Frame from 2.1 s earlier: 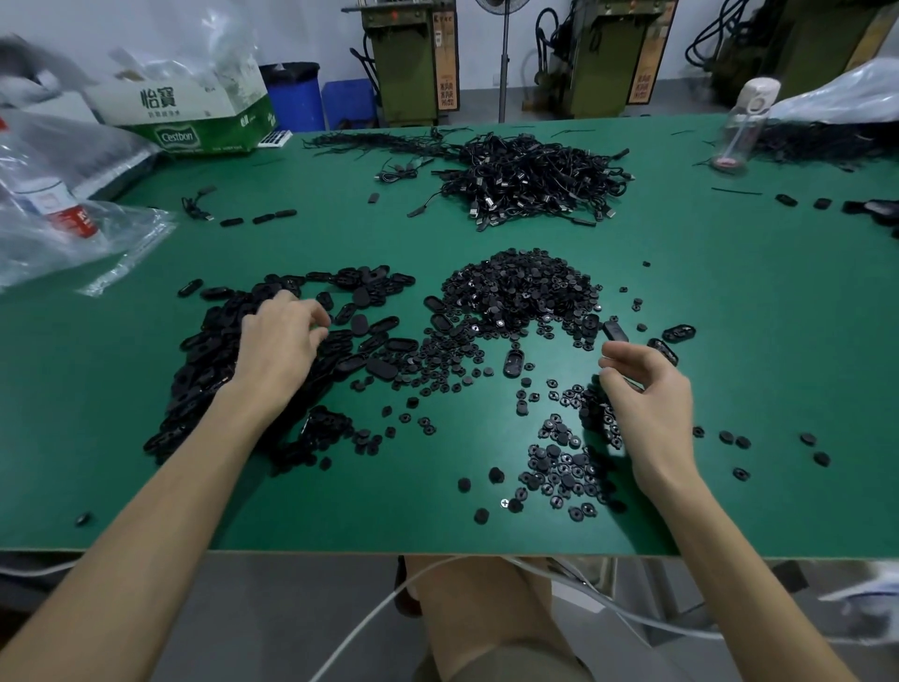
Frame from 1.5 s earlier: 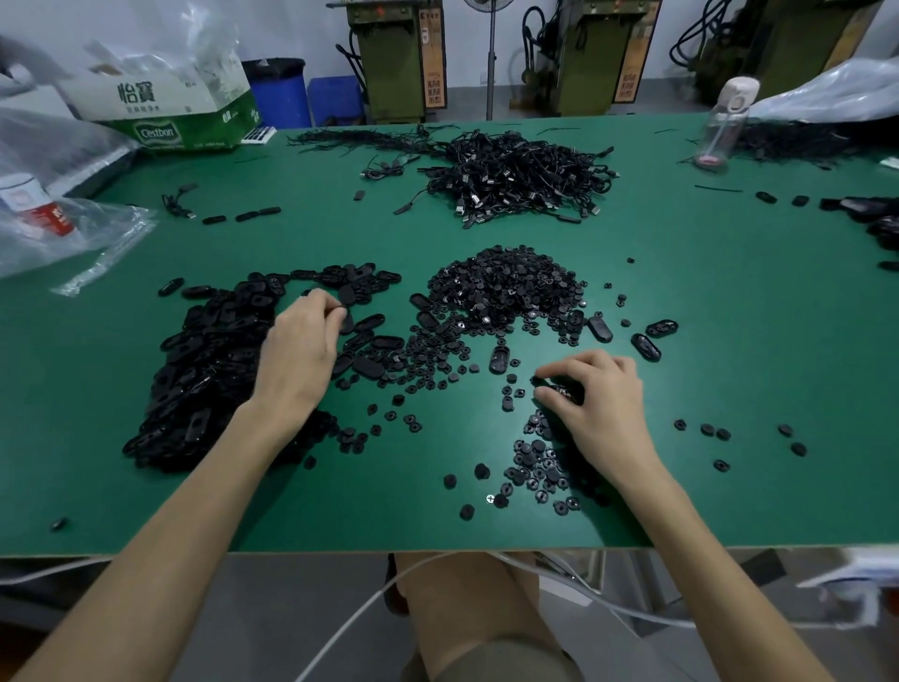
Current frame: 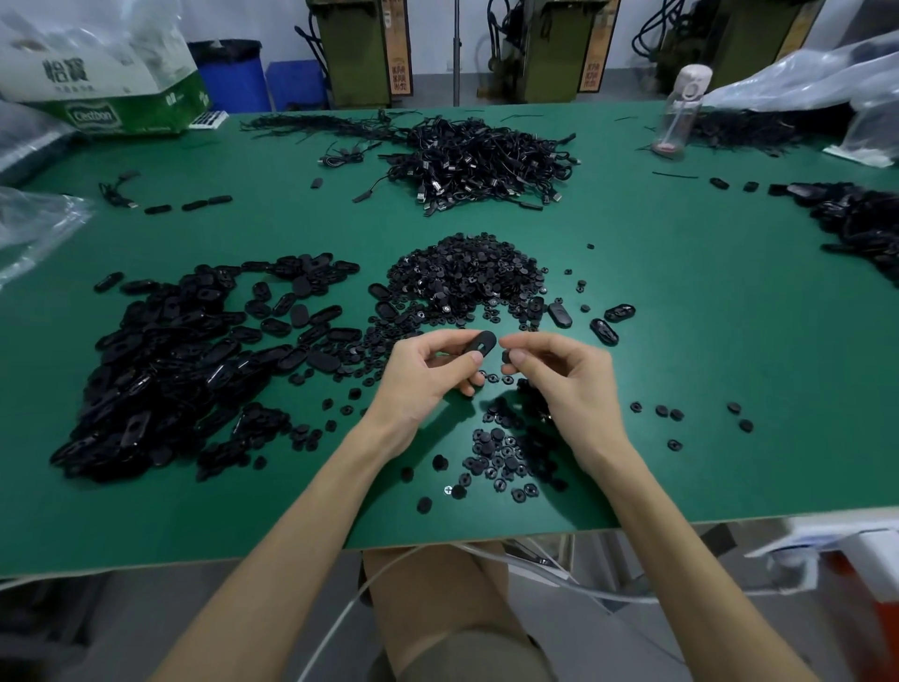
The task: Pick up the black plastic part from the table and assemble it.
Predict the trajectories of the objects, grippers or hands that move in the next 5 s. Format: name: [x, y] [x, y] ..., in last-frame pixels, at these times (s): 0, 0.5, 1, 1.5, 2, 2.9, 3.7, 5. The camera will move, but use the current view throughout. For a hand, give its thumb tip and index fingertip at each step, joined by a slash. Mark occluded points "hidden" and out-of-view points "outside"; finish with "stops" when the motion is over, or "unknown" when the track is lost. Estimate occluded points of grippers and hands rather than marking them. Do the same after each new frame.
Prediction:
black oval plastic shell: [479, 345] [487, 344] [492, 346] [496, 351] [496, 356] [474, 346] [495, 355] [486, 350]
left hand: [479, 360]/[485, 336] [481, 360]/[487, 341] [487, 363]/[493, 350] [493, 371]/[497, 363] [492, 370]/[494, 366] [471, 349]/[477, 359] [485, 354]/[487, 363] [480, 356]/[488, 357]
right hand: [516, 354]/[505, 342] [518, 354]/[513, 343] [513, 360]/[518, 336] [510, 361]/[514, 336] [509, 359]/[513, 342] [504, 366]/[481, 348] [507, 352]/[504, 347] [505, 364]/[486, 355]

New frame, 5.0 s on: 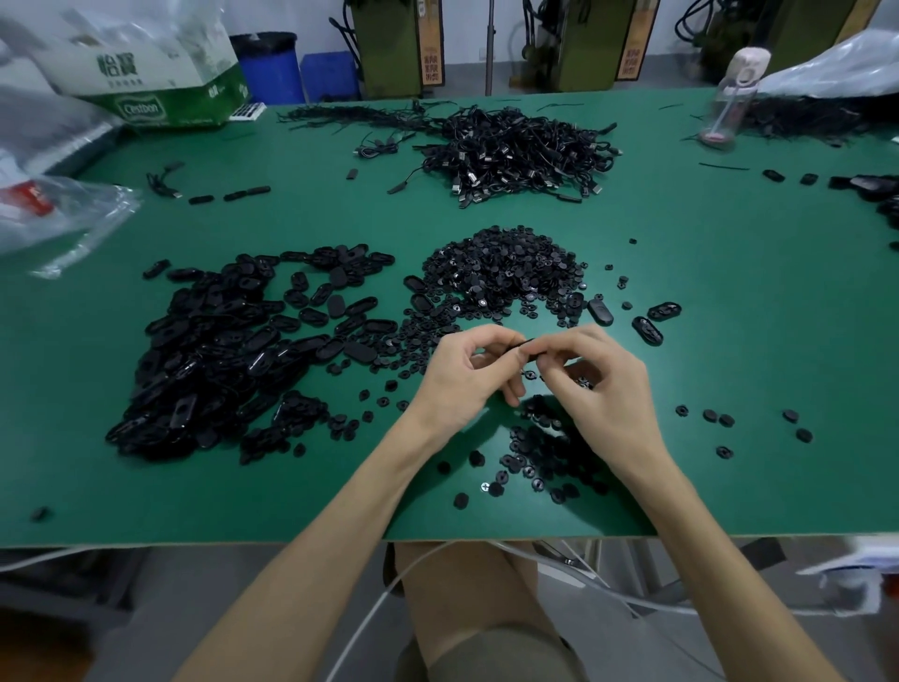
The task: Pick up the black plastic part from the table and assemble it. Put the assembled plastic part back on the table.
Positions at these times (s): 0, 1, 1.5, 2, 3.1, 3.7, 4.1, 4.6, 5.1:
black oval plastic shell: [524, 346] [641, 334] stops
black oval plastic shell: hidden hidden hidden [470, 328] [511, 323] [506, 339] [524, 345] [530, 352] [530, 351]
left hand: [519, 352]/[527, 353] [278, 319]/[274, 303] [306, 309]/[295, 307] [494, 333]/[486, 316] [501, 322]/[499, 316] [501, 333]/[510, 325] [520, 355]/[525, 333] [529, 365]/[535, 343] [531, 365]/[534, 344]
right hand: [545, 360]/[527, 351] [554, 351]/[559, 312] [516, 379]/[521, 373] [540, 353]/[542, 361] [537, 360]/[537, 352] [542, 355]/[541, 349] stops

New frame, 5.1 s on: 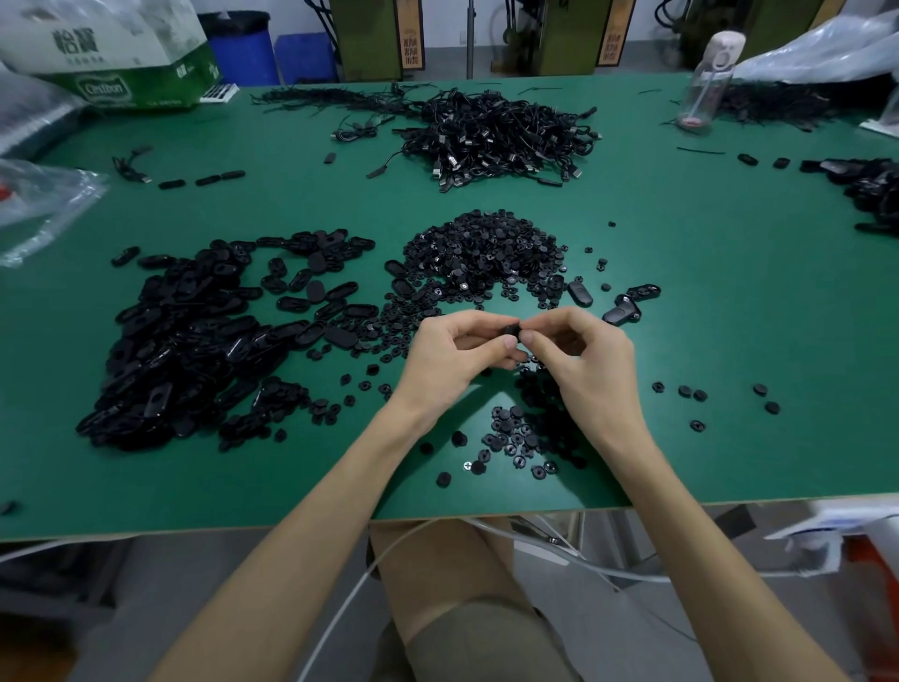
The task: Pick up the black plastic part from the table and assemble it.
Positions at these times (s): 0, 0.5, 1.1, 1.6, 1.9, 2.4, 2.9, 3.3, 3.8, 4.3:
left hand: [511, 346]/[514, 325] [513, 345]/[513, 324] [513, 345]/[513, 325] [507, 339]/[510, 325] [507, 342]/[512, 327] [505, 342]/[509, 325] [495, 330]/[498, 317] [506, 339]/[508, 327] stops
right hand: [527, 333]/[525, 328] [530, 332]/[529, 328] [530, 333]/[529, 332] [527, 329]/[530, 331] [527, 329]/[529, 333] [524, 336]/[525, 336] [519, 335]/[505, 305] [521, 333]/[523, 326] [518, 342]/[516, 330] [527, 339]/[513, 334]

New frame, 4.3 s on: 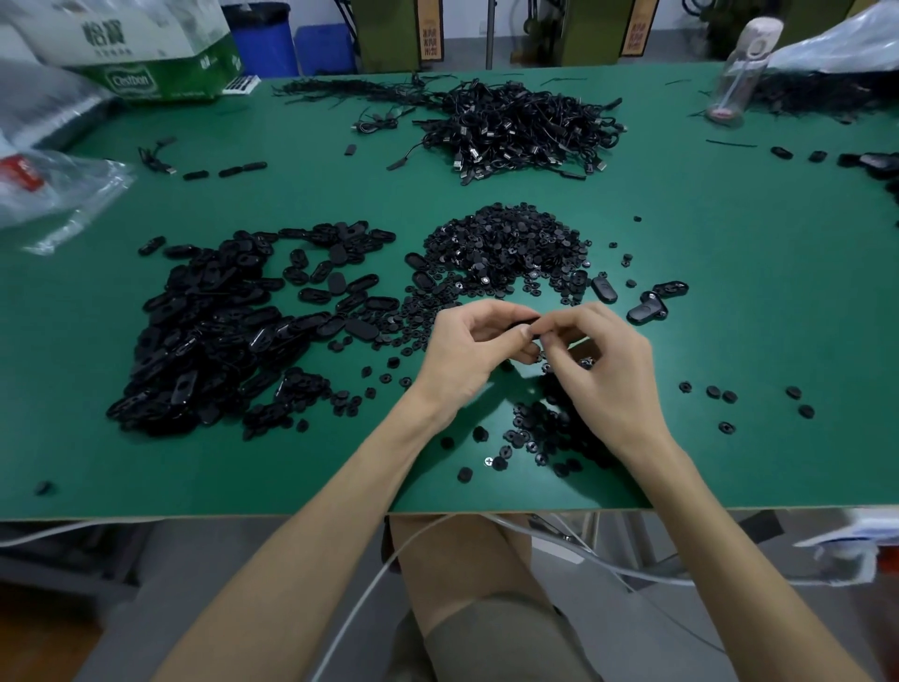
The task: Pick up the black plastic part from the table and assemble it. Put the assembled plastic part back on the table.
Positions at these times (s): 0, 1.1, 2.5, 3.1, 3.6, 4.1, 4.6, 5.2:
black oval plastic shell: [530, 326] [626, 302] stops
left hand: [523, 334]/[530, 321] [353, 291]/[346, 285] [505, 325]/[523, 316] [510, 328]/[524, 315] [513, 321]/[518, 315] [514, 322]/[514, 313] [515, 324]/[520, 297] [507, 311]/[505, 322]

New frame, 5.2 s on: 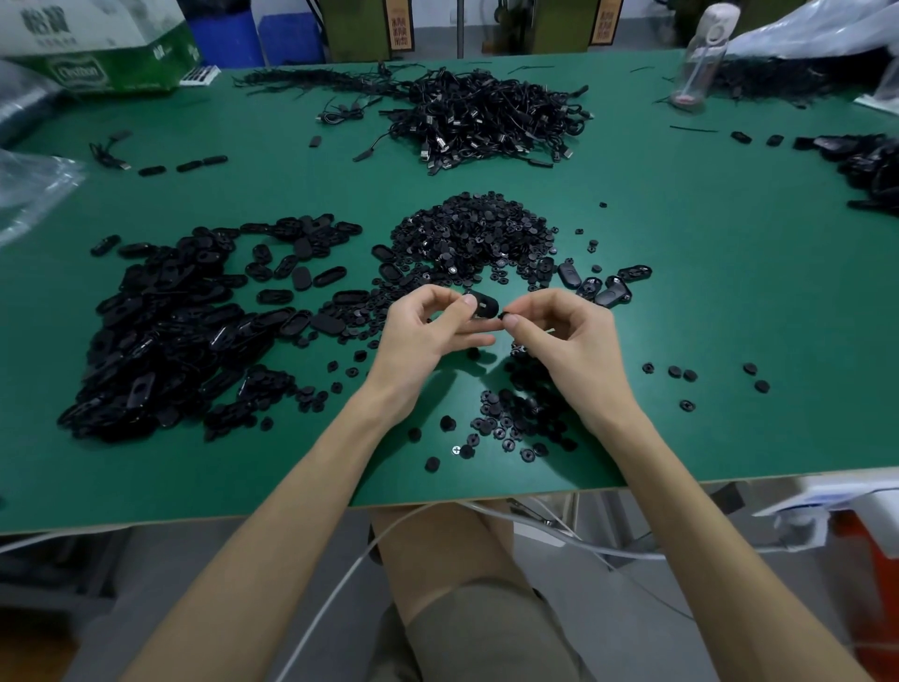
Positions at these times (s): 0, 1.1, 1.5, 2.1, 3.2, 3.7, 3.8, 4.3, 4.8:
black oval plastic shell: [482, 304] [502, 312] [485, 312] [501, 317] [482, 314] [579, 268] [601, 272] [602, 297] [602, 297]
black oval plastic shell: [330, 276] [330, 276] [330, 276] [330, 276] [330, 276] [330, 276] [330, 276] [326, 273] [376, 279]
left hand: [472, 300]/[471, 311] [491, 319]/[490, 301] [479, 321]/[481, 300] [493, 332]/[490, 316] [475, 326]/[475, 314] [330, 276]/[356, 251] [273, 286]/[293, 262] [326, 274]/[330, 257] [454, 296]/[473, 289]
right hand: [509, 319]/[508, 317] [509, 321]/[512, 319] [508, 322]/[492, 303] [503, 322]/[499, 305] [508, 329]/[489, 321] [570, 304]/[598, 254] [575, 311]/[622, 264] [508, 324]/[515, 311] [497, 327]/[506, 324]

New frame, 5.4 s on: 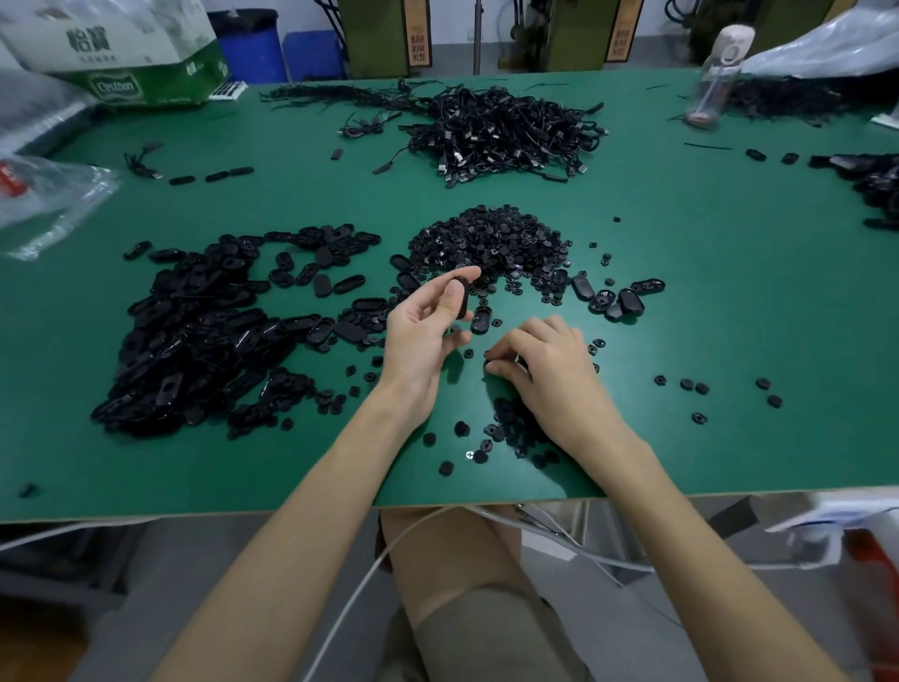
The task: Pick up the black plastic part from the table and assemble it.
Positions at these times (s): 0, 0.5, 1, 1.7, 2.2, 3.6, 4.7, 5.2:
black oval plastic shell: [459, 297] [488, 310] [502, 307] [512, 315] [505, 312] [519, 319] stops
small round black button: [489, 361] [519, 328] [514, 328] [524, 326] [523, 321] hidden hidden hidden
left hand: [463, 287]/[477, 276] [475, 299]/[486, 298] [485, 303]/[487, 302] [507, 329]/[520, 300] [496, 308]/[497, 309] [510, 330]/[507, 322] [513, 332]/[514, 320] [515, 329]/[517, 330]
right hand: [490, 363]/[496, 360] [526, 320]/[522, 327] [518, 330]/[521, 323] [530, 326]/[533, 310] [529, 322]/[525, 314] [533, 327]/[537, 315] [534, 323]/[540, 320] [529, 322]/[532, 319]

